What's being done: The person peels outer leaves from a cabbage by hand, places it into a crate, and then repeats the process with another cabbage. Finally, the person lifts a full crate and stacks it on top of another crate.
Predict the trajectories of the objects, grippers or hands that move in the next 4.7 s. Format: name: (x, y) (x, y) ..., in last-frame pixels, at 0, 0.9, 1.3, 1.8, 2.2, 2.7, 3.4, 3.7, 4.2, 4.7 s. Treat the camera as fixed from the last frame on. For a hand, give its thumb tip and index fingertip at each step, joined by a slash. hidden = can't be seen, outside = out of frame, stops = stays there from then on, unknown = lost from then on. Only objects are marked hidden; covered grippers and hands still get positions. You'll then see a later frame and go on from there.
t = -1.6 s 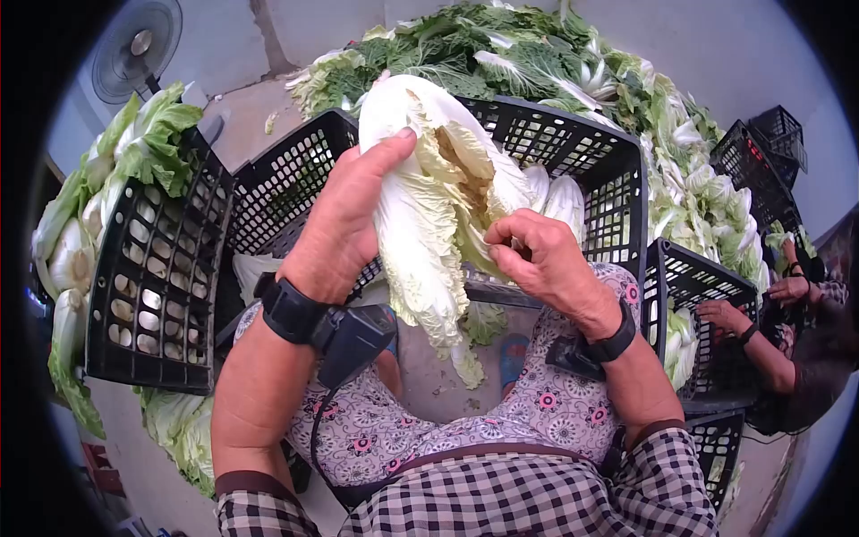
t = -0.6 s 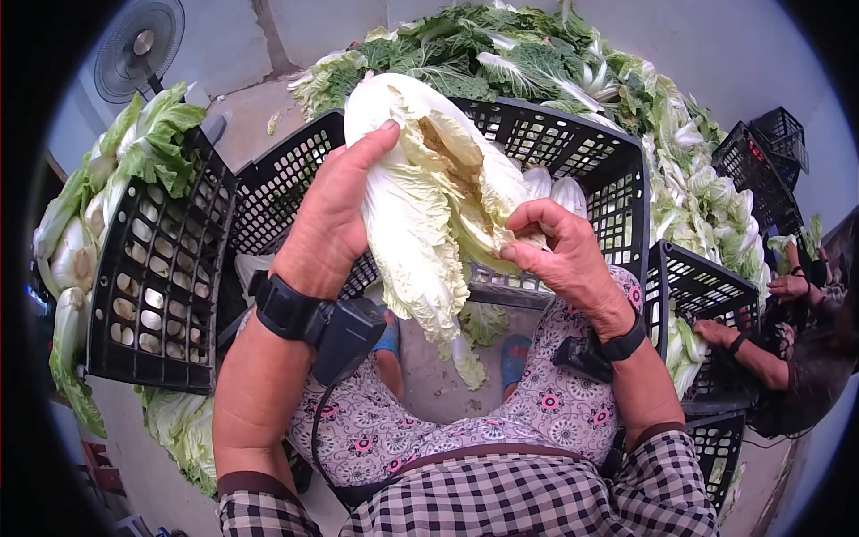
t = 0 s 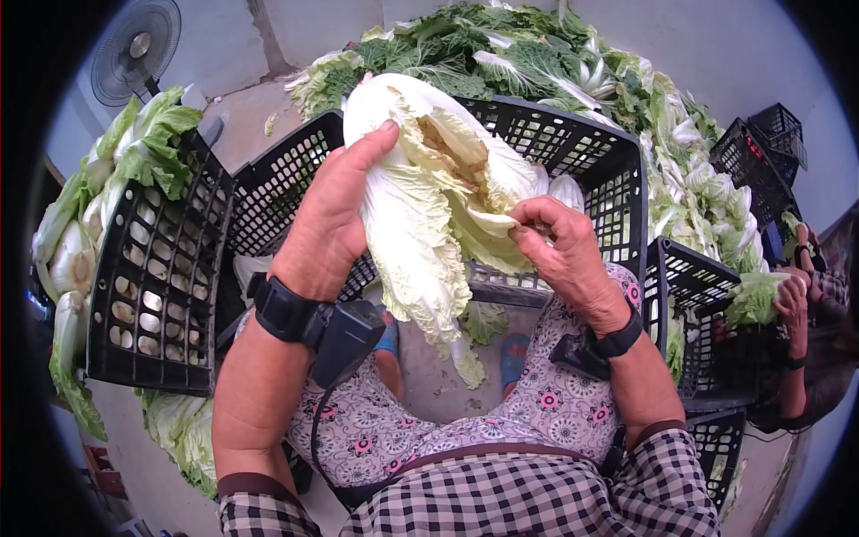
large pale napa cabbage with browned inner leaves: (429, 185) (420, 184) (416, 181) (429, 184) (462, 194) (464, 205) (462, 205) (463, 209) (461, 215) (454, 210)
right hand: (517, 233)/(516, 218) (541, 204)/(527, 203) (512, 308)/(490, 288) (485, 269)/(474, 235) (531, 213)/(538, 183) (544, 199)/(543, 183) (516, 227)/(514, 204) (515, 223)/(526, 185) (501, 221)/(505, 181) (494, 252)/(492, 216)

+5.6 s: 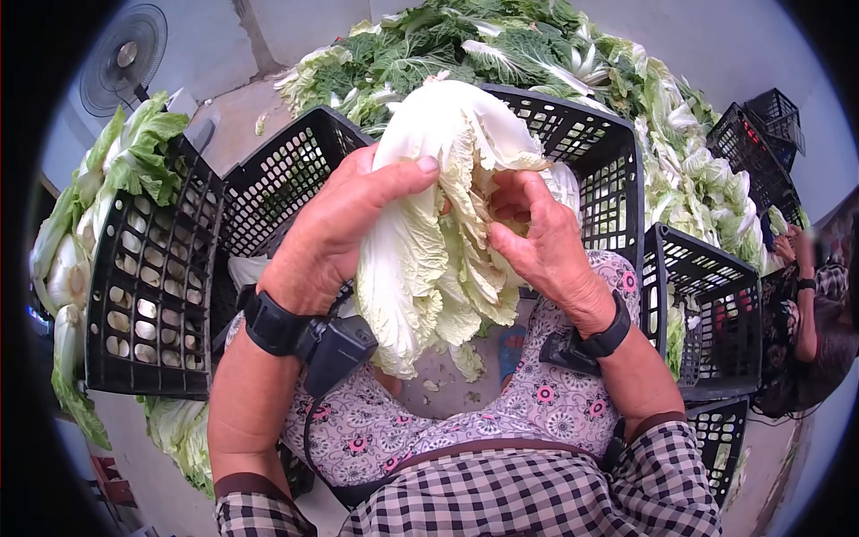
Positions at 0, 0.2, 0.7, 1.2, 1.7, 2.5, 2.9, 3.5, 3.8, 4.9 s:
large pale napa cabbage with browned inner leaves: (443, 205) (444, 203) (440, 203) (440, 200) (445, 195) (452, 200) (423, 189) (427, 176) (422, 180) (452, 190)
left hand: (436, 167)/(447, 155) (442, 161)/(454, 159) (437, 165)/(450, 154) (439, 165)/(444, 149) (440, 167)/(446, 152) (452, 173)/(456, 152) (410, 148)/(422, 135) (438, 169)/(421, 132) (434, 170)/(422, 139) (449, 189)/(448, 147)
right hand: (491, 230)/(502, 183) (486, 232)/(493, 187) (486, 224)/(487, 188) (507, 219)/(505, 190) (512, 218)/(505, 172) (491, 238)/(493, 200) (495, 217)/(500, 170) (507, 215)/(504, 193) (510, 210)/(515, 166) (517, 211)/(518, 164)

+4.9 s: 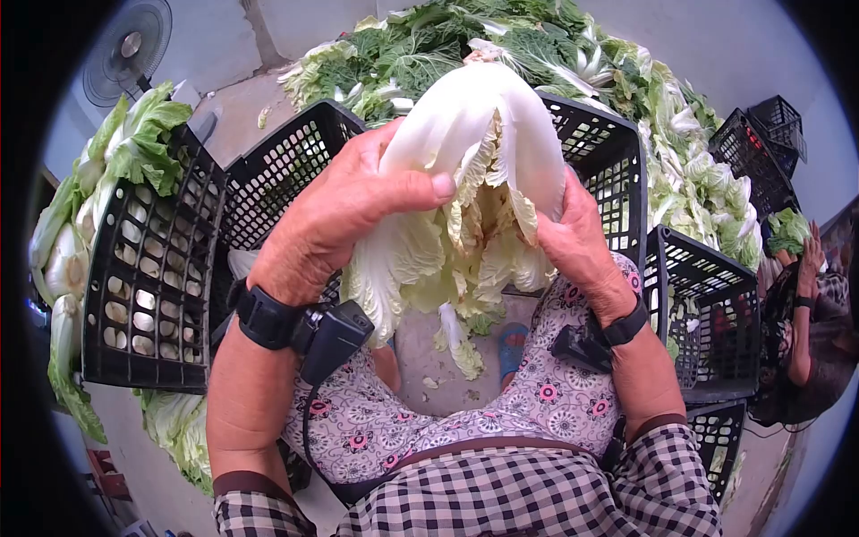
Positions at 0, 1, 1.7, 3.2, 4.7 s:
large pale napa cabbage with browned inner leaves: (463, 185) (461, 202) (482, 178) (486, 179) (495, 207)
left hand: (466, 182)/(461, 142) (478, 225)/(462, 166) (481, 210)/(474, 142) (470, 206)/(475, 137) (413, 101)/(393, 85)
right hand: (526, 208)/(527, 161) (539, 196)/(531, 153) (528, 216)/(545, 132) (587, 143)/(553, 128) (546, 215)/(524, 165)

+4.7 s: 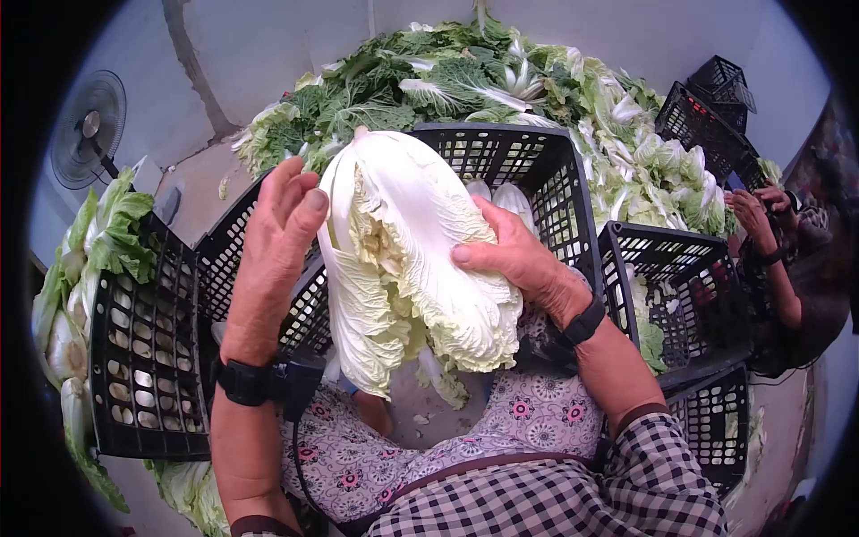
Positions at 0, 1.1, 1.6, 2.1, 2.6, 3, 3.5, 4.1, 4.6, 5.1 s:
plump white napa cabbage: (508, 226) (508, 226) (508, 226) (508, 226) (508, 226) (508, 226) (508, 226) (508, 226) (504, 236) (594, 163)
left hand: (313, 187)/(307, 166) (333, 215)/(337, 198) (378, 227)/(373, 214) (262, 195)/(272, 174) (215, 231)/(222, 222) (216, 241)/(222, 236) (290, 332)/(279, 315) (283, 327)/(278, 321) stops
right hand: (453, 255)/(438, 208) (518, 199)/(496, 194) unknown

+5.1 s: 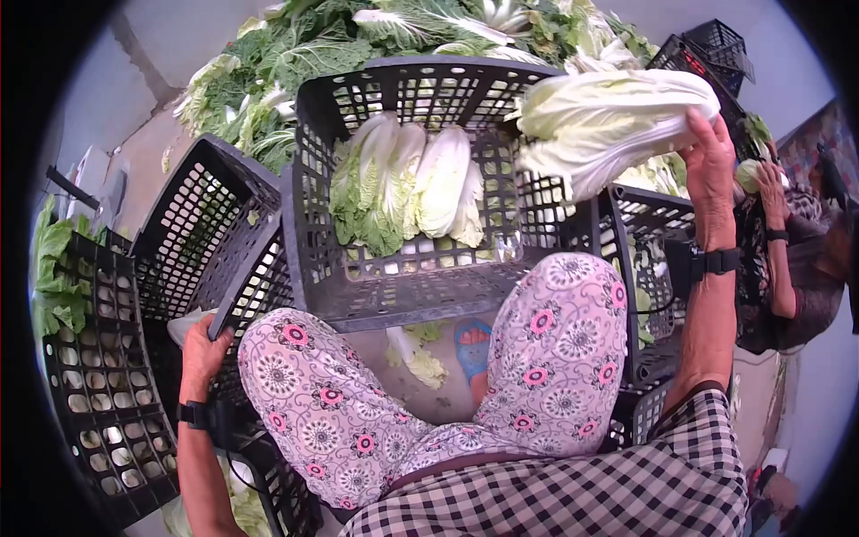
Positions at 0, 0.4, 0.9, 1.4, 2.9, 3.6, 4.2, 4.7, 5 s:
plump white napa cabbage: (615, 124) (717, 255) (646, 290) hidden hidden hidden hidden hidden hidden
slender white napa cabbage: (442, 180) (442, 180) (442, 180) (442, 180) (471, 195) (463, 202) (550, 145) (699, 283) (646, 297)
right hand: (692, 111)/(693, 96) (758, 240)/(765, 230) (705, 229)/(704, 225) (528, 97)/(521, 88) (478, 166)/(476, 153) (448, 187)/(454, 152) (613, 126)/(621, 88) (744, 262)/(749, 228) (664, 281)/(662, 264)

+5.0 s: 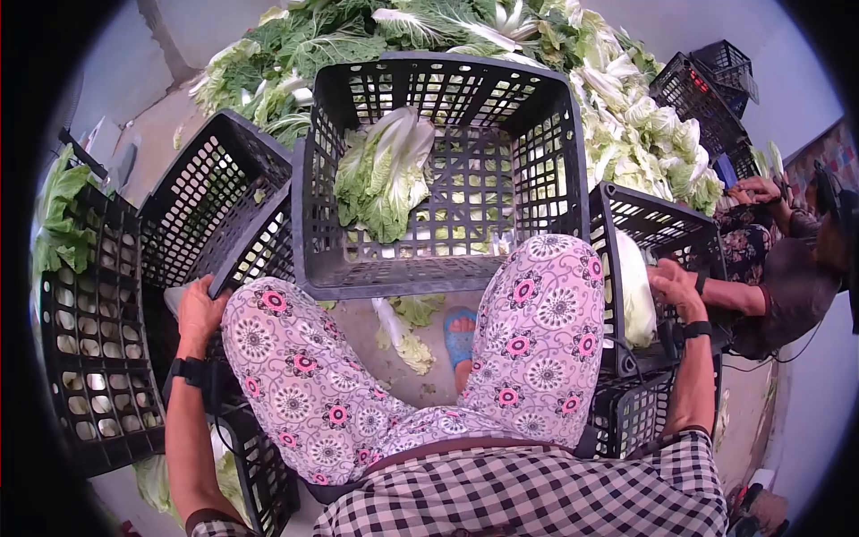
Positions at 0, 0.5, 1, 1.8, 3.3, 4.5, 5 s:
green-tipped napa cabbage: (383, 169) (383, 169) (383, 169) (372, 118) (635, 298) hidden hidden
right hand: (656, 280)/(654, 264) (657, 190)/(657, 174) (457, 129)/(452, 109) (405, 87)/(408, 78) (648, 243)/(650, 232) (426, 134)/(437, 127) (411, 145)/(427, 143)

